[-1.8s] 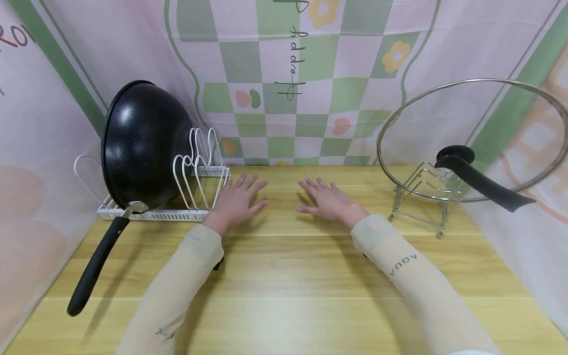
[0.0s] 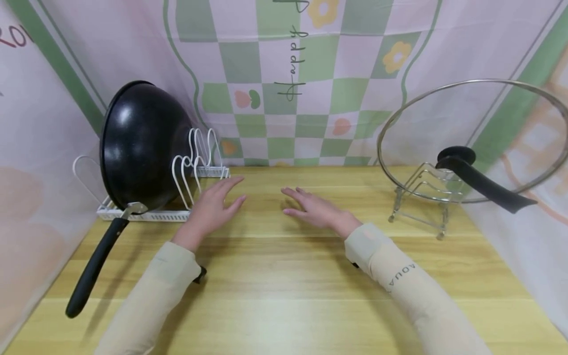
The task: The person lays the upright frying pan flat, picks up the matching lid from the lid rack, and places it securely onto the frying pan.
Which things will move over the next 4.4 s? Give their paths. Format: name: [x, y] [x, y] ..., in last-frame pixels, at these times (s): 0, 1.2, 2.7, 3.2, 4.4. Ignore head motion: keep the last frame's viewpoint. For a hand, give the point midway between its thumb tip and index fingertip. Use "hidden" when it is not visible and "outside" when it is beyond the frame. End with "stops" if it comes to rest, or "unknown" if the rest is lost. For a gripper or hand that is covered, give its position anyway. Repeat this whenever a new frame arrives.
left hand: [256, 187] [228, 181] [206, 179] [208, 177] [207, 172]
right hand: [295, 200] [272, 204] [245, 211] [235, 212] [223, 213]

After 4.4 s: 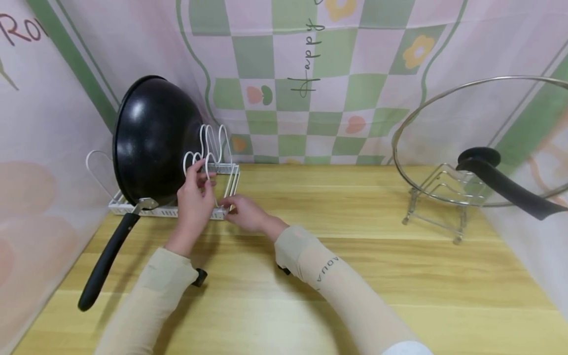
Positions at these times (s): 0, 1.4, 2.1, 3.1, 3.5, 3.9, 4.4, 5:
black frying pan: [156, 144] [155, 144] [157, 144] [164, 146] [166, 146] [168, 147] [171, 148] [174, 148]
white wire pan rack: [177, 189] [176, 189] [177, 190] [181, 191] [182, 191] [184, 192] stops
left hand: [218, 169] [219, 171] [222, 172] [229, 173] [231, 174] [233, 175] [237, 176] [241, 176]
right hand: [233, 211] [232, 208] [234, 209] [240, 210] [242, 211] [244, 211] [247, 212] [251, 213]

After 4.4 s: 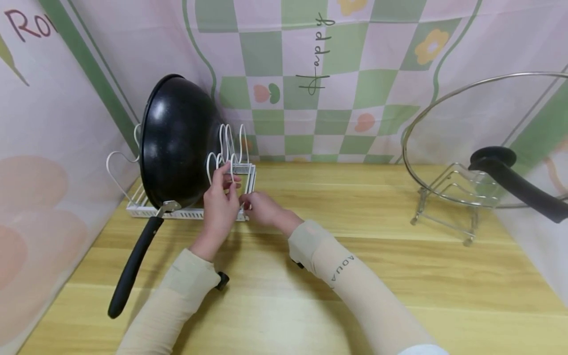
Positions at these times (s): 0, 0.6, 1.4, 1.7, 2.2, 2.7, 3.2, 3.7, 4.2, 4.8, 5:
black frying pan: [179, 145] [182, 145] [186, 146] [186, 146] [187, 146] [187, 146] [188, 145] [190, 146] stops
left hand: [244, 173] [248, 174] [252, 175] [253, 176] [254, 176] [254, 176] [254, 175] [256, 174] stops
right hand: [254, 210] [257, 211] [260, 212] [261, 213] [260, 214] [260, 213] [261, 214] [263, 213] stops

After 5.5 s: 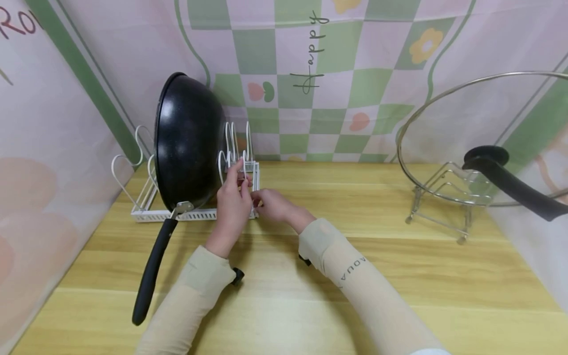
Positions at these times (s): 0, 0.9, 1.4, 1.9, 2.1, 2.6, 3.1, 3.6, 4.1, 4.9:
black frying pan: [190, 143] [192, 143] [193, 141] [194, 141] [194, 140] [197, 140] stops
left hand: [257, 170] [260, 165] [260, 163] [260, 162] [261, 161] [262, 159] stops
right hand: [265, 208] [268, 205] [270, 203] [272, 202] [271, 202] [273, 199] stops

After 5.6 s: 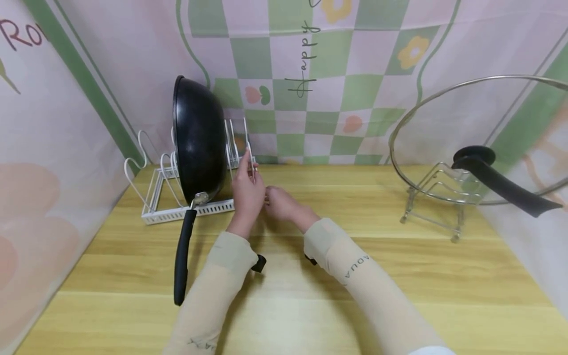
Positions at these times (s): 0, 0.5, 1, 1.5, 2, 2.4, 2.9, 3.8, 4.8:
left hand: [263, 159] [267, 160] [268, 159] [269, 162] [252, 177] [231, 187] [204, 202] [205, 224] [210, 232]
right hand: [272, 201] [272, 205] [268, 199] [265, 205] [258, 224] [249, 236] [240, 245] [210, 264] [185, 277]

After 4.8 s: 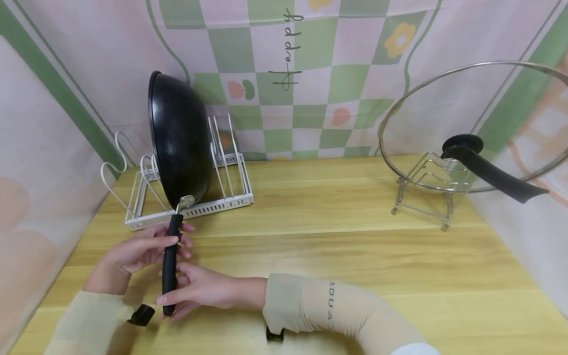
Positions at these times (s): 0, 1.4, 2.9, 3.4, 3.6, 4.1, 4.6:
black frying pan: [181, 141] [182, 140] [180, 141] [178, 140] [177, 140] [171, 140] [167, 133]
right hand: [172, 286] [172, 285] [173, 293] [180, 290] [181, 289] [185, 283] [189, 274]

